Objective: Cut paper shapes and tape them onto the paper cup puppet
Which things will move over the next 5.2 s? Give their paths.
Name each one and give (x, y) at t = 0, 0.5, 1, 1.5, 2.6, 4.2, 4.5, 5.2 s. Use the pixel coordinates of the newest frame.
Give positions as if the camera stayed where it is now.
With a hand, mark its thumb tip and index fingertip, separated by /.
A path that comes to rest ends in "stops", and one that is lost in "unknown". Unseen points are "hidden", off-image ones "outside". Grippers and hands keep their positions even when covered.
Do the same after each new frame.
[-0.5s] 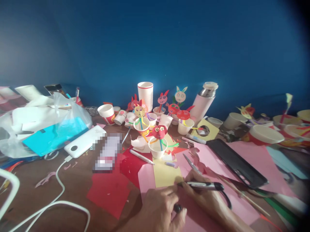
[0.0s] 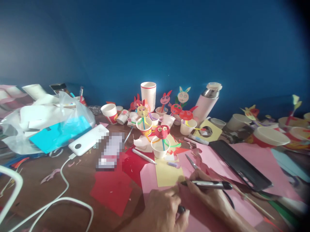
black and silver marker: (207, 184) (204, 186) (209, 183) (207, 189) (205, 189) (211, 189) (214, 188) (212, 190)
black marker cap: (181, 209) (181, 210) (181, 209) (181, 209) (181, 209) (181, 207) (182, 206) (169, 189)
left hand: (186, 213)/(187, 207) (186, 213)/(184, 210) (184, 211)/(186, 209) (185, 211)/(184, 208) (185, 213)/(184, 210) (184, 210)/(183, 203) (189, 211)/(188, 203) (179, 192)/(180, 191)
right hand: (188, 180)/(195, 189) (185, 183)/(191, 190) (189, 180)/(193, 185) (186, 183)/(190, 190) (185, 184)/(190, 192) (190, 182)/(192, 188) (193, 177)/(194, 172) (196, 178)/(192, 169)

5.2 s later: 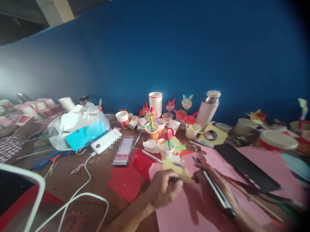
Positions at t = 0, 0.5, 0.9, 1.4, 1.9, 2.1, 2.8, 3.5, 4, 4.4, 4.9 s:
black and silver marker: (214, 185) (221, 182) (219, 178) (206, 204) (200, 202) (210, 193) (208, 188) (209, 201) (217, 188) (212, 190) (209, 193)
black marker cap: (174, 180) (169, 181) (162, 171) (174, 174) (178, 173) (169, 173) (170, 173) (167, 171) stops
left hand: (182, 182)/(184, 184) (178, 183)/(177, 184) (163, 160)/(170, 164) (168, 163)/(178, 167) (171, 164)/(184, 169) (170, 164)/(176, 166) (168, 177)/(174, 174) (185, 174)/(191, 188) (185, 180)/(185, 188) (187, 182)/(189, 192) (188, 185)/(188, 192)
right hand: (198, 174)/(195, 166) (205, 175)/(197, 172) (205, 169)/(203, 159) (191, 192)/(186, 182) (193, 193)/(184, 182) (199, 183)/(195, 173) (199, 177)/(195, 169) (204, 189)/(193, 182) (202, 178)/(201, 169) (194, 181)/(195, 172) (194, 186)/(192, 174)

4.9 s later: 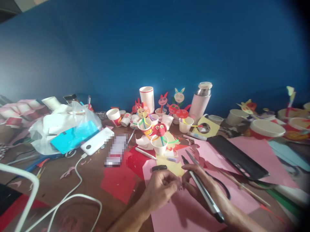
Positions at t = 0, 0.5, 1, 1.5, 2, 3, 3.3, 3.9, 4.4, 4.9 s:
black and silver marker: (201, 188) (201, 187) (205, 180) (204, 182) (204, 179) (201, 184) (202, 182) (202, 182) (212, 176) (204, 180)
small pink paper cutout: (181, 184) (181, 182) (177, 177) (180, 177) (181, 178) (178, 181) stops
left hand: (180, 181)/(181, 188) (181, 180)/(180, 185) (178, 177)/(175, 183) (180, 179)/(178, 185) (174, 176)/(178, 184) (176, 178)/(177, 186) (174, 178)/(176, 186) (175, 177)/(176, 187) (160, 164)/(164, 171) (176, 186)/(179, 185)
right hand: (187, 181)/(185, 170) (185, 181)/(185, 168) (190, 175)/(187, 163) (187, 176)/(187, 164) (191, 174)/(189, 164) (188, 176)/(185, 166) (191, 172)/(187, 165) (189, 175)/(185, 166) (194, 168)/(196, 157) (190, 171)/(190, 161)

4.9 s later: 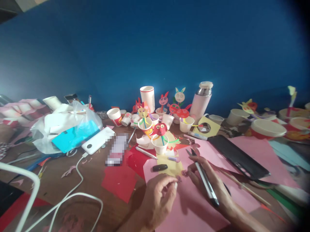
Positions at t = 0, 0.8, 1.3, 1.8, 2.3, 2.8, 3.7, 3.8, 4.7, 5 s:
black and silver marker: (204, 179) (201, 177) (201, 180) (202, 179) (195, 175) (216, 181) (223, 183) (222, 182) (227, 216) (218, 209)
black marker cap: (160, 168) (160, 168) (160, 168) (160, 168) (160, 168) (160, 168) (161, 173) (160, 172) (167, 167) (168, 167)
small pink paper cutout: (185, 173) (184, 174) (183, 174) (182, 174) (172, 164) (164, 156) hidden hidden hidden hidden
left hand: (176, 185)/(179, 183) (184, 172)/(188, 178) (179, 173)/(182, 180) (179, 174)/(181, 180) (170, 164)/(170, 171) (163, 156)/(163, 162) (160, 163)/(163, 163) (159, 168)/(161, 165) (166, 165)/(164, 158) (167, 166)/(166, 159)
right hand: (190, 170)/(190, 160) (193, 174)/(189, 177) (193, 172)/(193, 174) (190, 170)/(189, 161) (200, 169)/(186, 157) (200, 168)/(191, 159) (199, 167)/(192, 160) (199, 166)/(194, 161) (208, 185)/(203, 182) (203, 185)/(199, 183)

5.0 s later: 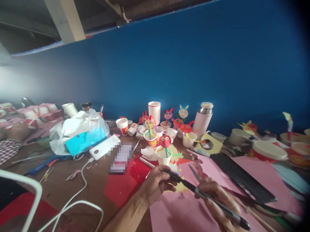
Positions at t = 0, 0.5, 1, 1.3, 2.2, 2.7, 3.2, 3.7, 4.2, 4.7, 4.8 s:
black and silver marker: (214, 203) (211, 203) (203, 203) (207, 185) (183, 178) stops
black marker cap: (173, 176) (184, 187) (182, 188) (192, 162) (180, 163) (180, 163) hidden hidden hidden hidden hidden
small pink paper cutout: hidden hidden hidden (175, 179) hidden hidden (182, 152) (179, 152) (178, 152) (185, 150) (185, 151)
left hand: (171, 177)/(170, 171) (180, 178)/(182, 185) (181, 179)/(183, 184) (161, 159)/(165, 163) (167, 167)/(169, 172) (171, 170)/(175, 170) (182, 159)/(178, 157) (183, 158)/(180, 156) stops
right hand: (206, 198)/(202, 196) (202, 199)/(196, 194) (198, 198)/(195, 198) (202, 184)/(195, 175) (184, 191)/(181, 193) (188, 177)/(188, 183) (186, 150)/(186, 151) (183, 151)/(181, 152) (183, 151)/(180, 152) (184, 154)/(187, 159) (185, 154)/(188, 159)

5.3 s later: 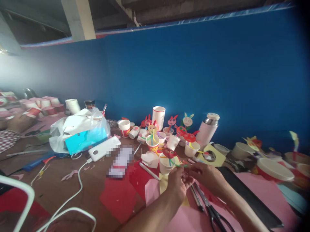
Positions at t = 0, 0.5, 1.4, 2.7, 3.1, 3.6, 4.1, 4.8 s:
right hand: (192, 170)/(191, 173) (188, 172)/(186, 173) (187, 165)/(184, 167) (187, 164)/(183, 164) (186, 166)/(183, 168) (186, 167)/(184, 170) (187, 164)/(184, 165) (239, 179)/(240, 190)

